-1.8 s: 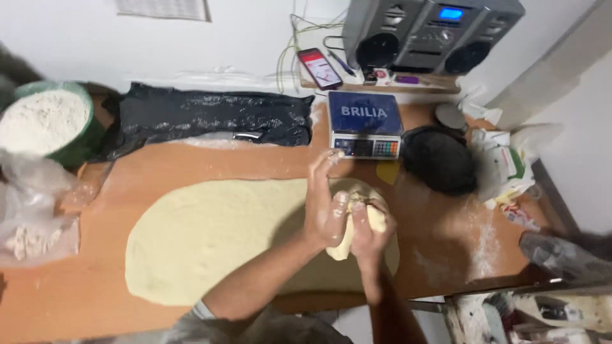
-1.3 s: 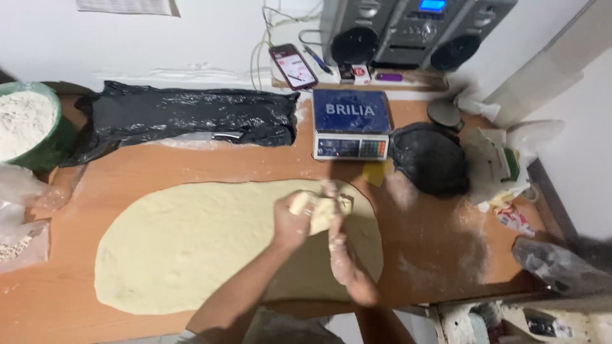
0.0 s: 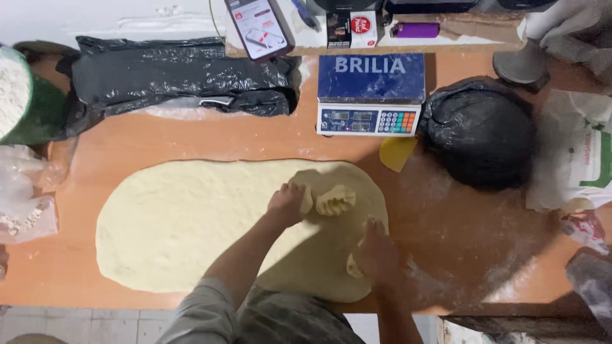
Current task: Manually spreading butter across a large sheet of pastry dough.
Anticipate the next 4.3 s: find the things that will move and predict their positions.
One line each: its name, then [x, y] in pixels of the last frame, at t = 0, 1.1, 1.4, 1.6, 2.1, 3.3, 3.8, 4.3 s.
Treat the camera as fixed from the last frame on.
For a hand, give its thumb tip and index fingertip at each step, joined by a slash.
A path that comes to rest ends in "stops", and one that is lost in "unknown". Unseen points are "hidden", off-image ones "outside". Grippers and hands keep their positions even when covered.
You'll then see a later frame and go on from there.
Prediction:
pale yellow lump of butter: [303, 199] [270, 251] [247, 268] [240, 277] [234, 277] [221, 266] [203, 283] [212, 281]
elongated pale yellow lump of butter: [355, 264] [342, 287] stops
left hand: [304, 216]/[303, 188] [265, 235]/[286, 240] [237, 234]/[259, 249] [227, 251]/[239, 259] [221, 288]/[231, 276] [217, 271]/[217, 260] [200, 272]/[207, 262] [209, 276]/[212, 265]
right hand: [345, 239]/[365, 221] [260, 259]/[272, 226] [233, 294]/[247, 252] [247, 254]/[252, 254] [259, 255]/[254, 260] [246, 215]/[253, 211] [236, 216]/[248, 202] [231, 240]/[232, 242]

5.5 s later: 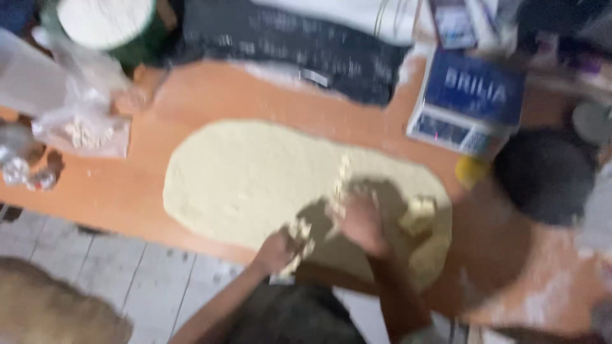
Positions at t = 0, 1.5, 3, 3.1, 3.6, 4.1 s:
pale yellow lump of butter: [298, 241] [318, 257] [294, 232] [301, 235] [298, 207] [311, 235]
left hand: [305, 235]/[295, 226] [322, 273]/[320, 233] [296, 225]/[302, 216] [299, 223]/[304, 212] [298, 207]/[297, 197] [311, 230]/[302, 199]
right hand: [328, 211]/[334, 198] [336, 247]/[332, 241] [338, 192]/[339, 158] [335, 193]/[340, 174] [354, 167]/[358, 154] [313, 200]/[317, 203]

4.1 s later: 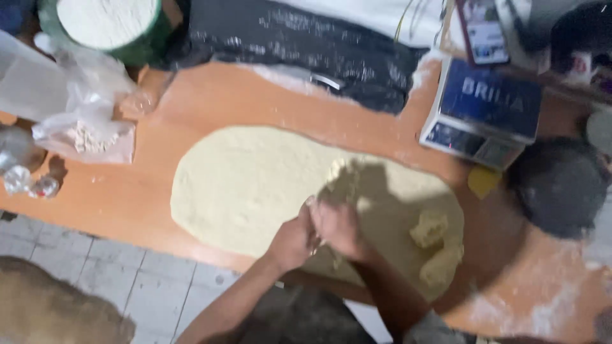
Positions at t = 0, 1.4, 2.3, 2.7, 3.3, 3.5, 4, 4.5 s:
pale yellow lump of butter: [315, 234] [314, 263] [287, 252] [280, 257] [286, 221] [292, 222] [294, 212] [296, 213]
left hand: [315, 230]/[307, 196] [316, 250]/[319, 239] [281, 244]/[280, 223] [276, 244]/[267, 219] [288, 219]/[283, 205] [292, 213]/[291, 204] [294, 210]/[283, 189] [299, 213]/[288, 196]
right hand: [317, 196]/[320, 199] [316, 225]/[322, 228] [362, 230]/[358, 224] [305, 271]/[316, 250] [324, 155]/[342, 125] [318, 165]/[329, 159] [353, 140]/[359, 131] [296, 187]/[295, 189]

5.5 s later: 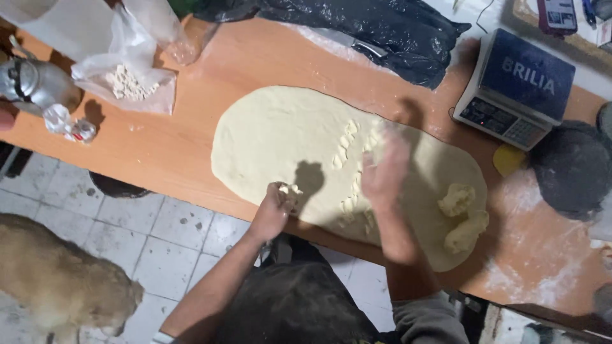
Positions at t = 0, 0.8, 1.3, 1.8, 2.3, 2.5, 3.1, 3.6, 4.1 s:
pale yellow lump of butter: [290, 197] [284, 202] [308, 200] [288, 208] [320, 190] [308, 179] [316, 175] [301, 175] [303, 174]
left hand: [292, 196]/[287, 184] [284, 208]/[286, 192] [304, 212]/[304, 202] [290, 206]/[280, 201] [317, 191]/[317, 186] [305, 187]/[310, 187] [315, 176]/[314, 174] [296, 180]/[295, 165] [295, 189]/[306, 173]
right hand: [369, 149]/[376, 136] [337, 180]/[357, 156] [330, 177]/[326, 177] [309, 203]/[321, 198] [330, 164]/[331, 178] [397, 106]/[396, 102] [329, 146]/[331, 156] [332, 144]/[344, 124] [367, 118]/[359, 120]

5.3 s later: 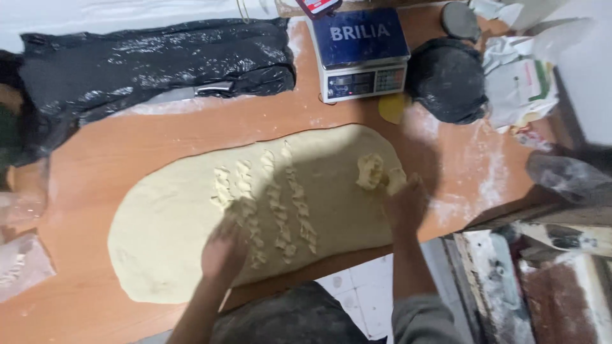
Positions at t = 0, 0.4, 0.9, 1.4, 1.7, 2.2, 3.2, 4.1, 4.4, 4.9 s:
elongated pale yellow lump of butter: [399, 183] [364, 210] [236, 301] [99, 339] [121, 327] outside outside [145, 336] [115, 313] [98, 287]
left hand: [240, 241]/[237, 222] [280, 262]/[272, 233] [277, 281]/[257, 261] [173, 300]/[146, 283] [195, 303]/[186, 281] [179, 305]/[156, 292] [222, 299]/[212, 283] [209, 293]/[202, 279] [159, 263]/[169, 259] [177, 255]/[165, 252]
right hand: [382, 184]/[415, 174] [363, 215]/[366, 198] [260, 231]/[268, 229] [203, 234]/[200, 211] [189, 243]/[195, 241] [213, 251]/[216, 232] [204, 260]/[220, 258] [190, 256]/[208, 261] [144, 161]/[143, 126] [146, 234]/[168, 229]

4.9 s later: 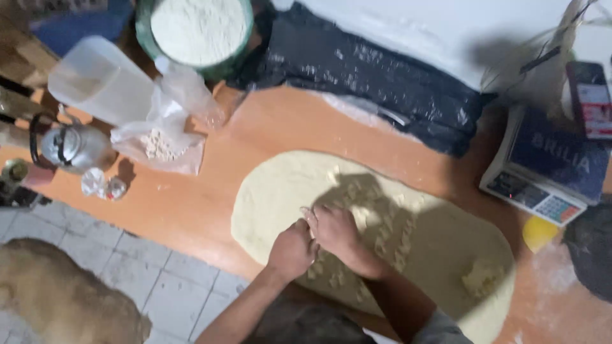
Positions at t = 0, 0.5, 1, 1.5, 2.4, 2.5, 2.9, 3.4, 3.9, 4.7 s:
elongated pale yellow lump of butter: [314, 244] [276, 232] [285, 233] [294, 225] [289, 247] [274, 252] [275, 263] [262, 239] [288, 247] [300, 234]
left hand: [315, 238]/[305, 229] [278, 229]/[275, 208] [288, 244]/[287, 216] [287, 247]/[284, 235] [289, 251]/[284, 244] [286, 243]/[283, 235] [281, 260]/[281, 238] [262, 231]/[276, 228] [288, 256]/[292, 222] [288, 249]/[288, 233]
right hand: [308, 208]/[321, 214] [321, 188]/[332, 168] [363, 169]/[358, 174] [307, 203]/[313, 202] [293, 216]/[293, 214] [341, 198]/[340, 192] [298, 235]/[307, 219] [346, 211]/[353, 186] [300, 219]/[306, 224] [316, 233]/[316, 225]

